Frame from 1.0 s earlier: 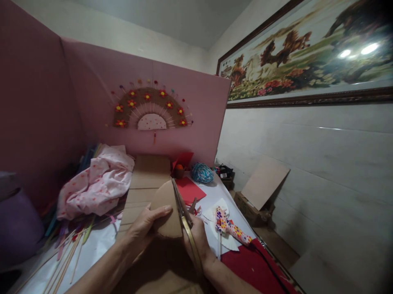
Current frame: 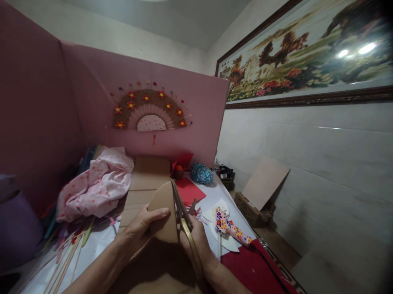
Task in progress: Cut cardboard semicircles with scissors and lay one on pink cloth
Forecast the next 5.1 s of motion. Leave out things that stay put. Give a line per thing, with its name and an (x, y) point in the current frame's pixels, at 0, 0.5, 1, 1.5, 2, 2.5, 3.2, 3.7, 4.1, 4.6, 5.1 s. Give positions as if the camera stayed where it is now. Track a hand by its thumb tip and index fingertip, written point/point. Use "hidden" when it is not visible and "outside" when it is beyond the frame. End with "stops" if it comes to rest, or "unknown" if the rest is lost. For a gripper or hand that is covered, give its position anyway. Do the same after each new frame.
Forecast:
gold-handled scissors: (184, 222) (184, 222) (185, 221) (185, 220) (186, 220) (189, 220) (186, 201) (169, 217) (167, 222) (168, 226) (167, 227)
plain cardboard semicircle: (164, 210) (164, 211) (163, 213) (166, 213) (165, 214) (163, 213) (153, 209) (145, 208) (143, 221) (145, 224) (143, 225)
left hand: (170, 211)/(170, 206) (170, 212)/(171, 207) (171, 213)/(170, 204) (172, 214)/(172, 208) (171, 215)/(172, 210) (168, 213)/(170, 206) (156, 217)/(160, 204) (150, 213)/(155, 205) (143, 207)/(145, 198) (142, 205)/(144, 201) (138, 210)/(142, 200)
right hand: (178, 231)/(173, 219) (180, 230)/(174, 223) (180, 230)/(177, 221) (179, 228)/(174, 219) (182, 231)/(177, 223) (182, 224)/(180, 224) (177, 202)/(186, 193) (153, 232)/(165, 207) (159, 241)/(164, 217) (151, 246)/(165, 222) (147, 250)/(165, 224)

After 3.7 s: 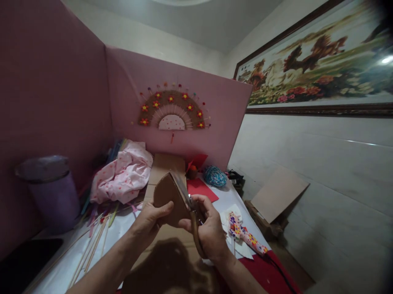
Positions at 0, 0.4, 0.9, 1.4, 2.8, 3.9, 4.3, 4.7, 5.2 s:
gold-handled scissors: (192, 211) (190, 215) (190, 219) (191, 219) (190, 223) (188, 226) (188, 227) (199, 212) (195, 211)
plain cardboard semicircle: (171, 199) (170, 210) (170, 214) (170, 214) (168, 215) (168, 216) (168, 216) (171, 215) (171, 216)
left hand: (176, 204)/(178, 198) (171, 198)/(171, 190) (170, 196)/(169, 193) (167, 199)/(168, 191) (173, 201)/(173, 193) stops
right hand: (178, 222)/(188, 201) (182, 231)/(186, 210) (176, 235)/(187, 215) (174, 236)/(188, 216) (179, 233)/(181, 226) (177, 237)/(180, 238) (177, 234)/(179, 239) (184, 220)/(188, 208) (178, 226)/(186, 210)

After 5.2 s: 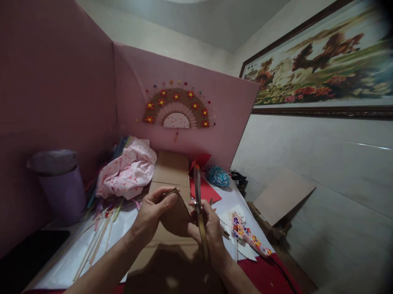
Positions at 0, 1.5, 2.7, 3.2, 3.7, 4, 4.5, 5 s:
gold-handled scissors: (199, 209) hidden (199, 214) (209, 208) (209, 209) (207, 209) (212, 212) (205, 212)
plain cardboard semicircle: (176, 213) (175, 210) (179, 213) (189, 204) (189, 204) (189, 202) (188, 208) (187, 210)
left hand: (178, 197)/(177, 192) (176, 201)/(178, 195) (185, 204)/(184, 199) (168, 187)/(193, 195) (187, 205)/(192, 199) (189, 210)/(190, 200) (189, 210)/(190, 204) (188, 208)/(187, 200)

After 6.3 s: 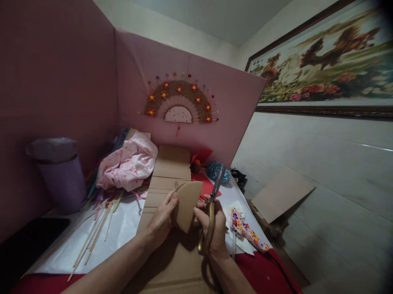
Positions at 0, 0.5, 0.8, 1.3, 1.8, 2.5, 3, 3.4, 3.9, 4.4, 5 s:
gold-handled scissors: (212, 203) (219, 203) (228, 208) (227, 205) (219, 204) (217, 204) (211, 205) (217, 200) stops
plain cardboard semicircle: (187, 203) (196, 206) (208, 203) (203, 205) (194, 207) (198, 207) (188, 201) (193, 210) (193, 206) stops
creased cardboard semicircle: hidden (178, 193) (175, 191) (175, 190) (184, 187) (190, 193) hidden hidden hidden hidden hidden
left hand: (181, 195)/(183, 187) (178, 193)/(178, 185) (174, 192)/(174, 184) (175, 191)/(173, 187) (182, 194)/(182, 195) (189, 204)/(194, 204) (188, 203)/(190, 206) (189, 210)/(193, 214) (191, 211)/(194, 207) (186, 202)/(195, 207) (189, 204)/(194, 207)
right hand: (195, 206)/(203, 200) (204, 203)/(209, 199) (214, 200)/(218, 199) (210, 202)/(216, 202) (202, 206)/(209, 201) (204, 203)/(215, 199) (198, 205)/(207, 199) (204, 201)/(208, 192) stops

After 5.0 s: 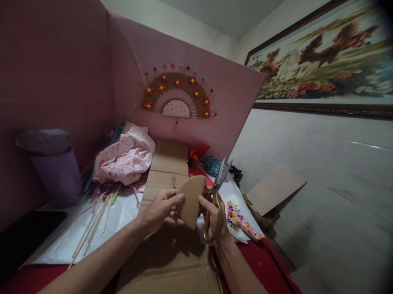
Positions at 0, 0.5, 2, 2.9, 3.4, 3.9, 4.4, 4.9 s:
left hand: (187, 196)/(192, 200) (183, 196)/(190, 197) (188, 195)/(188, 202) (183, 191)/(187, 197) (185, 192)/(187, 195) (190, 201)/(191, 195) (184, 189)/(188, 197) (188, 197)/(183, 185)

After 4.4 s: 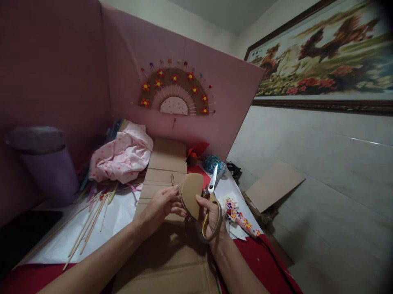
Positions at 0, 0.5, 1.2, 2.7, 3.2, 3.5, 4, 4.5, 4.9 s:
plain cardboard semicircle: (192, 194) (191, 192) (185, 193) (147, 135) (154, 142) (155, 150) (149, 151) stops
creased cardboard semicircle: hidden hidden hidden (195, 194) (194, 195) (193, 194) (191, 191) (187, 188) (184, 187)
left hand: (181, 187)/(185, 195) (186, 195)/(181, 183) (180, 194)/(175, 191) (144, 137)/(144, 131) (150, 135)/(148, 134) (154, 141)/(153, 139) (195, 199)/(192, 198) (188, 190)/(183, 189) (187, 196)/(179, 187)

